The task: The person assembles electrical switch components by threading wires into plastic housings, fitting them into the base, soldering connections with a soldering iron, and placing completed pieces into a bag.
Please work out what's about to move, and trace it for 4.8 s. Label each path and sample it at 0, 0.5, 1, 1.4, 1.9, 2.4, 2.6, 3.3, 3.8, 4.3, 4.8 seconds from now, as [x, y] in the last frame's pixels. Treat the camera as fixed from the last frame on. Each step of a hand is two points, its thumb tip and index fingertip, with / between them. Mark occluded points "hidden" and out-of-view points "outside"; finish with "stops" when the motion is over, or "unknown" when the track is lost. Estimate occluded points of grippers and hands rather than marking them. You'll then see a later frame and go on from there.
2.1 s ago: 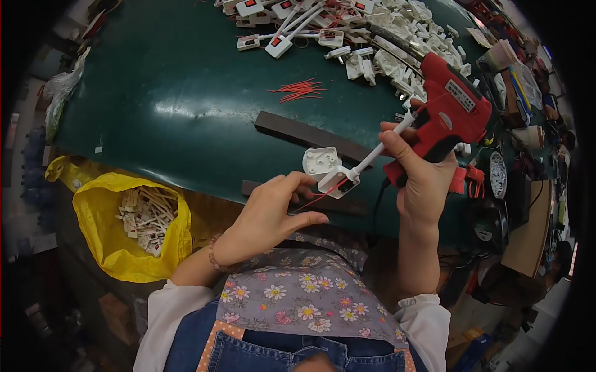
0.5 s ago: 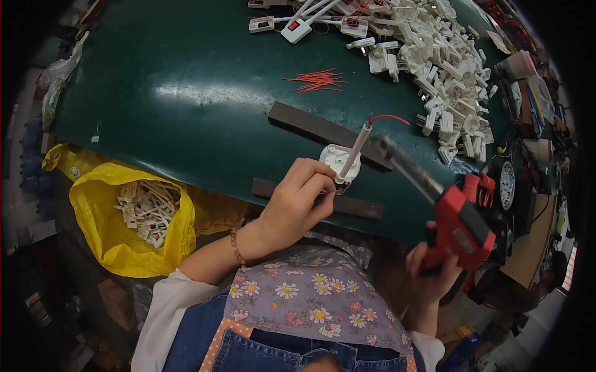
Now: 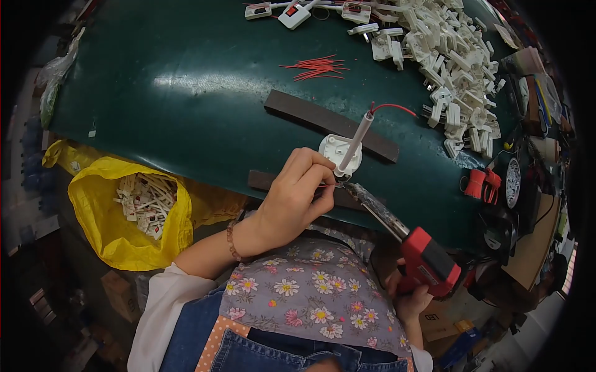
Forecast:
red soldering gun: [427, 260] [425, 260] [437, 259] [443, 253] [452, 256] [418, 269] [413, 269] [408, 267] [427, 269] [432, 262] [440, 259]
short red wire: hidden hidden hidden hidden [339, 66] hidden hidden hidden hidden hidden [315, 186]
left hand: [327, 187]/[329, 180] [326, 188]/[328, 179] [326, 188]/[328, 179] [327, 188]/[327, 180] [332, 78]/[329, 73] [315, 152]/[320, 146] [326, 196]/[327, 191] [329, 191]/[328, 184] unknown
right hand: [430, 290]/[401, 259] [423, 290]/[397, 263] [435, 289]/[412, 251] [441, 284]/[417, 247] [446, 281]/[427, 242] [418, 297]/[390, 255] [413, 297]/[386, 255] [411, 293]/[383, 251] [424, 296]/[397, 250] [430, 288]/[403, 246] [436, 285]/[410, 241]

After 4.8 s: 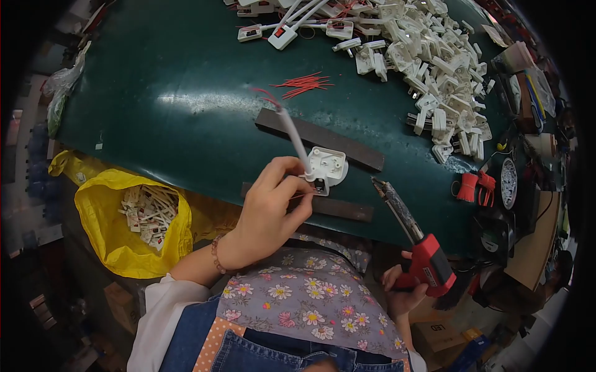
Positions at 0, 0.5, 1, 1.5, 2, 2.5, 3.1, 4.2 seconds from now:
red soldering gun: [431, 264] [455, 249] [449, 250] [435, 239] [436, 239] [434, 237] [509, 231] [424, 149]
white switch housing with stem and red wires: [318, 184] [302, 194] [288, 162] [284, 154] [283, 154] [282, 153] [281, 152] [296, 192]
short red wire: [300, 195] [288, 217] hidden hidden hidden hidden hidden [312, 176]
left hand: [306, 198]/[305, 191] [295, 193]/[292, 188] [320, 176]/[315, 177] stops
right hand: [427, 289]/[401, 248] [432, 279]/[424, 234] [447, 299]/[426, 242] [432, 287]/[423, 235] [431, 285]/[424, 238] [427, 283]/[416, 254] [505, 288]/[500, 219] [446, 173]/[384, 155]

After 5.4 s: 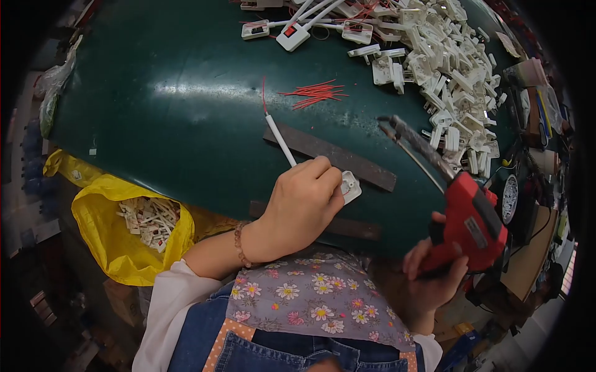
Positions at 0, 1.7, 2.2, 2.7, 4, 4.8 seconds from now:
red soldering gun: [472, 221] [427, 267] [429, 265] [427, 263] [473, 248] [486, 242]
white switch housing with stem and red wires: [298, 173] [297, 169] [297, 168] [297, 168] [299, 170] [168, 107]
white plastic plug base: [347, 187] [347, 189] [349, 190] [348, 190] [350, 187] [231, 109]
left hand: [335, 189]/[334, 186] [339, 188]/[336, 185] [339, 188]/[335, 185] [338, 189]/[336, 185] [337, 187]/[334, 184] [221, 29]/[214, 17]
right hand: [472, 261]/[433, 216] [420, 308]/[414, 262] [418, 306]/[413, 261] [411, 305]/[414, 264] [446, 276]/[456, 246] [464, 261]/[463, 234]

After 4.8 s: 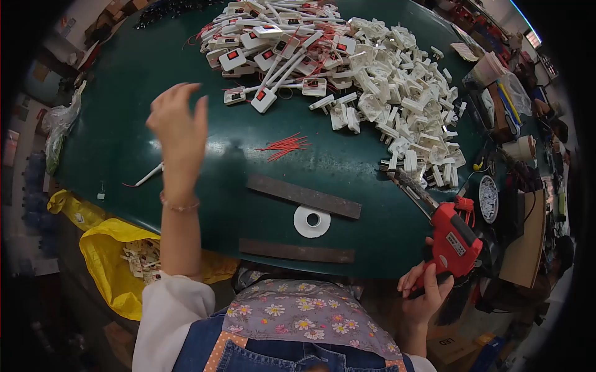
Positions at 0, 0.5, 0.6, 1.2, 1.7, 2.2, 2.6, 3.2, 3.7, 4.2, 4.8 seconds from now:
red soldering gun: [454, 240] [455, 240] [451, 236] [441, 238] [445, 243] [443, 237] [453, 212] [381, 137] [361, 176] [368, 176] [419, 289]
white plastic plug base: [219, 165] [173, 139] stops
white plastic plug base: [321, 102] [325, 137] [313, 182] [314, 219] stops
white switch housing with stem and red wires: [264, 100] [264, 100] [264, 100] [264, 100] [263, 87] [282, 111] [290, 158] [302, 238] [305, 244] [314, 238] [316, 237]
left hand: [206, 101]/[200, 91] [321, 146]/[312, 143] [315, 188]/[313, 178] [309, 235]/[321, 213] [271, 99]/[263, 80] [283, 108]/[277, 106] [286, 147]/[287, 153] [280, 257]/[277, 252] [284, 255]/[279, 250] [308, 251]/[309, 245] [309, 248]/[307, 243]
right hand: [435, 262]/[431, 240] [434, 263]/[432, 241] [431, 260]/[428, 237] [417, 262]/[417, 238] [421, 266]/[423, 242] [416, 262]/[418, 240] [426, 232]/[423, 211] [329, 183]/[343, 165] [318, 212]/[326, 192] [321, 216]/[328, 200] [412, 311]/[395, 283]

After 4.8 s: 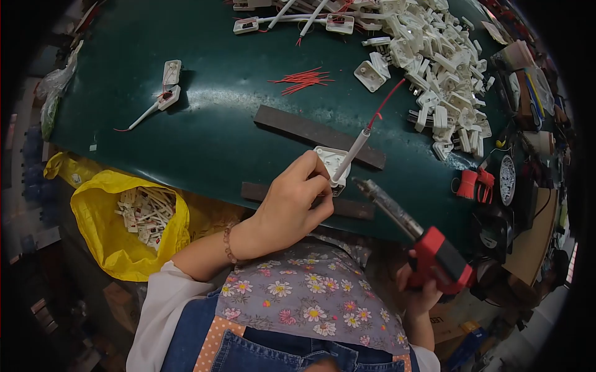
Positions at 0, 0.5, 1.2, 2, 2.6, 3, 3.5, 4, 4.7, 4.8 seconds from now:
red soldering gun: [441, 260] [423, 262] [443, 257] [460, 226] [450, 244] [423, 272] [411, 273] [409, 270] [414, 271] [417, 270]
short red wire: hidden hidden hidden hidden [319, 74] [324, 118] [329, 194] stops
left hand: [326, 197]/[324, 191] [325, 198]/[325, 192] [326, 199]/[323, 193] [321, 193]/[321, 182] [312, 77]/[307, 72] [303, 164]/[308, 156] [322, 200]/[321, 195] unknown
right hand: [433, 284]/[414, 250] [417, 284]/[398, 263] [431, 282]/[416, 248] [442, 243]/[431, 218] [429, 258]/[423, 230] [413, 295]/[399, 255] [393, 299]/[376, 268] [398, 308]/[384, 277] [407, 294]/[388, 259] [409, 293]/[390, 258]

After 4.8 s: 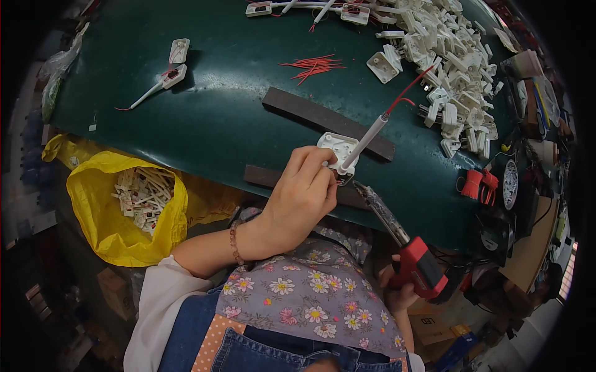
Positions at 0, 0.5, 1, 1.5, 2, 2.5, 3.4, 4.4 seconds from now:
red soldering gun: [420, 267] [430, 264] [447, 248] [461, 247] [444, 247] [454, 237] [437, 247] [467, 248]
white plastic plug base: [337, 150] [337, 150] [337, 150] [337, 150] [344, 150] [342, 154] [349, 153] [348, 156]
white switch housing with stem and red wires: [341, 175] [338, 174] [306, 176] [291, 153] [315, 130] [313, 149] [312, 125] [312, 124]
short red wire: [338, 182] [334, 183] [285, 189] hidden hidden hidden hidden hidden
left hand: [328, 187]/[328, 181] [318, 191]/[325, 182] [300, 183]/[296, 181] [306, 164]/[307, 160] [329, 155]/[324, 151] [329, 159]/[327, 156] [333, 162]/[329, 158] [333, 162]/[329, 159]
right hand: [412, 290]/[393, 253] [421, 286]/[403, 250] [429, 272]/[418, 233] [445, 278]/[431, 234] [430, 287]/[427, 241] [447, 270]/[429, 232] [416, 279]/[421, 244] [444, 296]/[453, 245]

